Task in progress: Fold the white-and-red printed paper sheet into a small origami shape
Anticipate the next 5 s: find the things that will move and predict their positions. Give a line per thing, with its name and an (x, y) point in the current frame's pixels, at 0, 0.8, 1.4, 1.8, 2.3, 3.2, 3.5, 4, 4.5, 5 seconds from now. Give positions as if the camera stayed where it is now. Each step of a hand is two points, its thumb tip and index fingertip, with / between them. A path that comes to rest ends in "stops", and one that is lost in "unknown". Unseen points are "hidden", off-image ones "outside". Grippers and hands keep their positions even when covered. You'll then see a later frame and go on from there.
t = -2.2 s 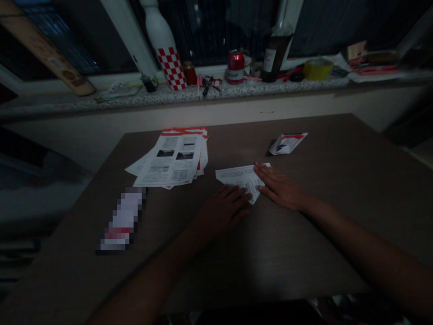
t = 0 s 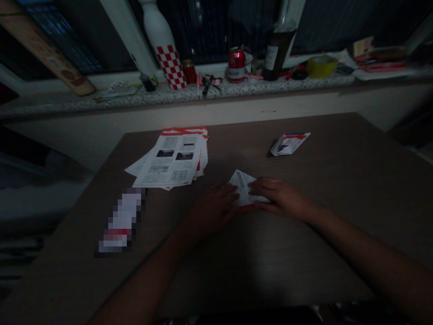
white-and-red folded paper sheet: (243, 191) (242, 194) (243, 193) (244, 192) (246, 195) (249, 194) stops
left hand: (236, 208)/(241, 199) (229, 205)/(227, 202) (223, 201)/(238, 192) (230, 205)/(241, 194) (243, 214)/(247, 197) (245, 218)/(247, 199) (244, 215)/(247, 198) (245, 213)/(248, 197) (247, 205)/(247, 191) (245, 207)/(246, 188)
right hand: (257, 206)/(248, 196) (257, 194)/(252, 191) (255, 193)/(252, 187) (252, 190)/(251, 186) (255, 193)/(246, 186) (258, 203)/(245, 193) (258, 203)/(244, 192) (258, 200)/(247, 193) (258, 197)/(247, 189) (259, 202)/(247, 195)

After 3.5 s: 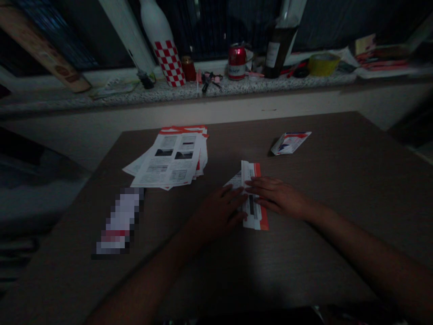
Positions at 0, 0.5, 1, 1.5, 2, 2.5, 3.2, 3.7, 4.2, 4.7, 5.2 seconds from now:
left hand: (245, 215)/(248, 198) (246, 213)/(248, 197) (248, 205)/(247, 191) (246, 207)/(247, 188) (249, 206)/(248, 187) (250, 207)/(247, 187) (251, 206)/(248, 188) (251, 206)/(249, 187) (250, 206)/(248, 185) (247, 202)/(246, 183) (246, 201)/(246, 183)
right hand: (258, 203)/(245, 192) (258, 200)/(248, 193) (258, 197)/(247, 188) (259, 202)/(247, 195) (259, 198)/(247, 193) (252, 185)/(253, 186) (253, 188)/(254, 189) (250, 175)/(250, 177) (247, 162)/(247, 164) (249, 178)/(249, 178) (251, 186)/(251, 187)

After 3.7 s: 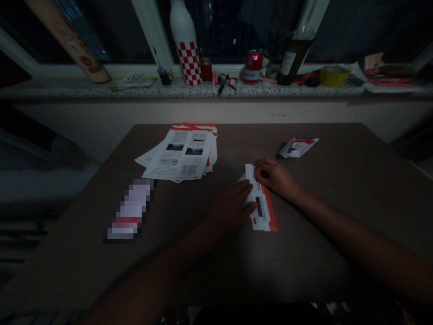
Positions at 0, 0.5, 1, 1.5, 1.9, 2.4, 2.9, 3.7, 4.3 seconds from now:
left hand: (256, 205)/(255, 187) (256, 205)/(255, 185) (253, 201)/(253, 182) (252, 199)/(252, 182) (251, 199)/(252, 182) (250, 199)/(251, 182) (250, 199)/(252, 184) (254, 206)/(253, 184) (253, 205)/(253, 184)
right hand: (257, 175)/(257, 177) (253, 163)/(253, 165) (256, 178)/(256, 178) (257, 186)/(257, 187) (257, 192)/(257, 192) (260, 212)/(260, 213) (264, 226)/(256, 206) (263, 206)/(255, 198) (262, 198)/(258, 197)

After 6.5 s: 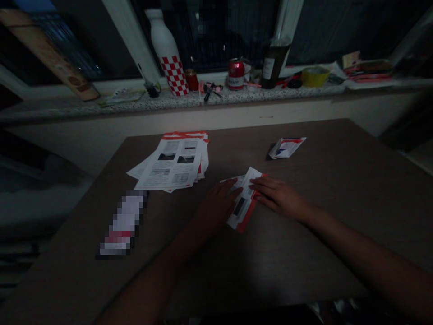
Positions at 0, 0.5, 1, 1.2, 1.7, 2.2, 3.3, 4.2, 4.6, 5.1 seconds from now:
white-and-red folded paper sheet: (242, 197) (241, 188) (241, 188) (242, 187) (243, 184) (249, 193) (244, 190) stops
left hand: (232, 202)/(241, 189) (238, 211)/(241, 194) (239, 209)/(242, 195) (237, 203)/(242, 195) (229, 203)/(236, 194) (219, 186)/(220, 181) (251, 224)/(258, 209) (244, 218)/(240, 189) (238, 209)/(238, 191) (234, 203)/(237, 196)
right hand: (257, 199)/(248, 189) (261, 202)/(251, 192) (262, 201)/(253, 192) (262, 203)/(253, 193) (269, 189)/(260, 187) (277, 178)/(273, 178) (265, 189)/(260, 184) (262, 203)/(251, 190) (263, 202)/(255, 193) (262, 198)/(256, 198)

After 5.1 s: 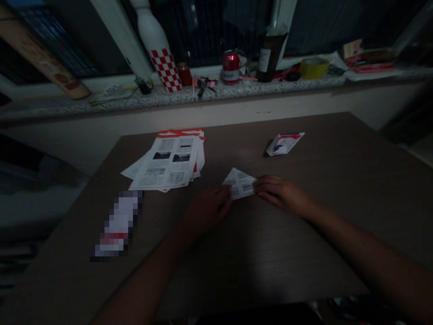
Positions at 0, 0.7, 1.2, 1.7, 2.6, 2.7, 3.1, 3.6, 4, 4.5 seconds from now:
white-and-red folded paper sheet: (239, 185) (240, 184) (240, 184) (243, 195) (246, 196) (245, 196) (246, 196) stops
left hand: (230, 202)/(234, 194) (227, 192)/(232, 183) (224, 195)/(235, 189) (240, 214)/(246, 201) (245, 217)/(249, 203) (246, 217)/(249, 203) (248, 212)/(249, 197) (249, 214)/(250, 190) stops
right hand: (259, 196)/(254, 195) (256, 186)/(252, 182) (255, 187)/(250, 186) (253, 194)/(245, 180) (251, 199)/(243, 189) (251, 200)/(243, 189) (251, 199)/(243, 189) (249, 187)/(239, 172) stops

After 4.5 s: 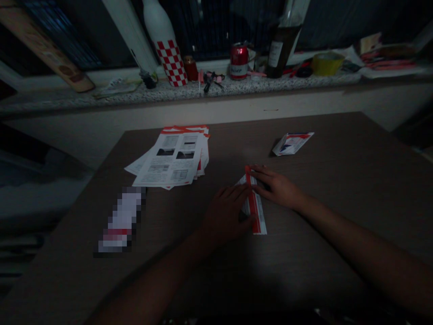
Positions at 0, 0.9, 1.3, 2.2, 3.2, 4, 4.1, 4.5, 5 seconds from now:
right hand: (254, 187)/(245, 172) (269, 222)/(257, 214) (275, 243)/(260, 229) (263, 195)/(254, 179) (256, 191)/(247, 175) (255, 195)/(248, 175) (255, 196)/(248, 175) (256, 195)/(249, 176) (261, 193)/(256, 191)

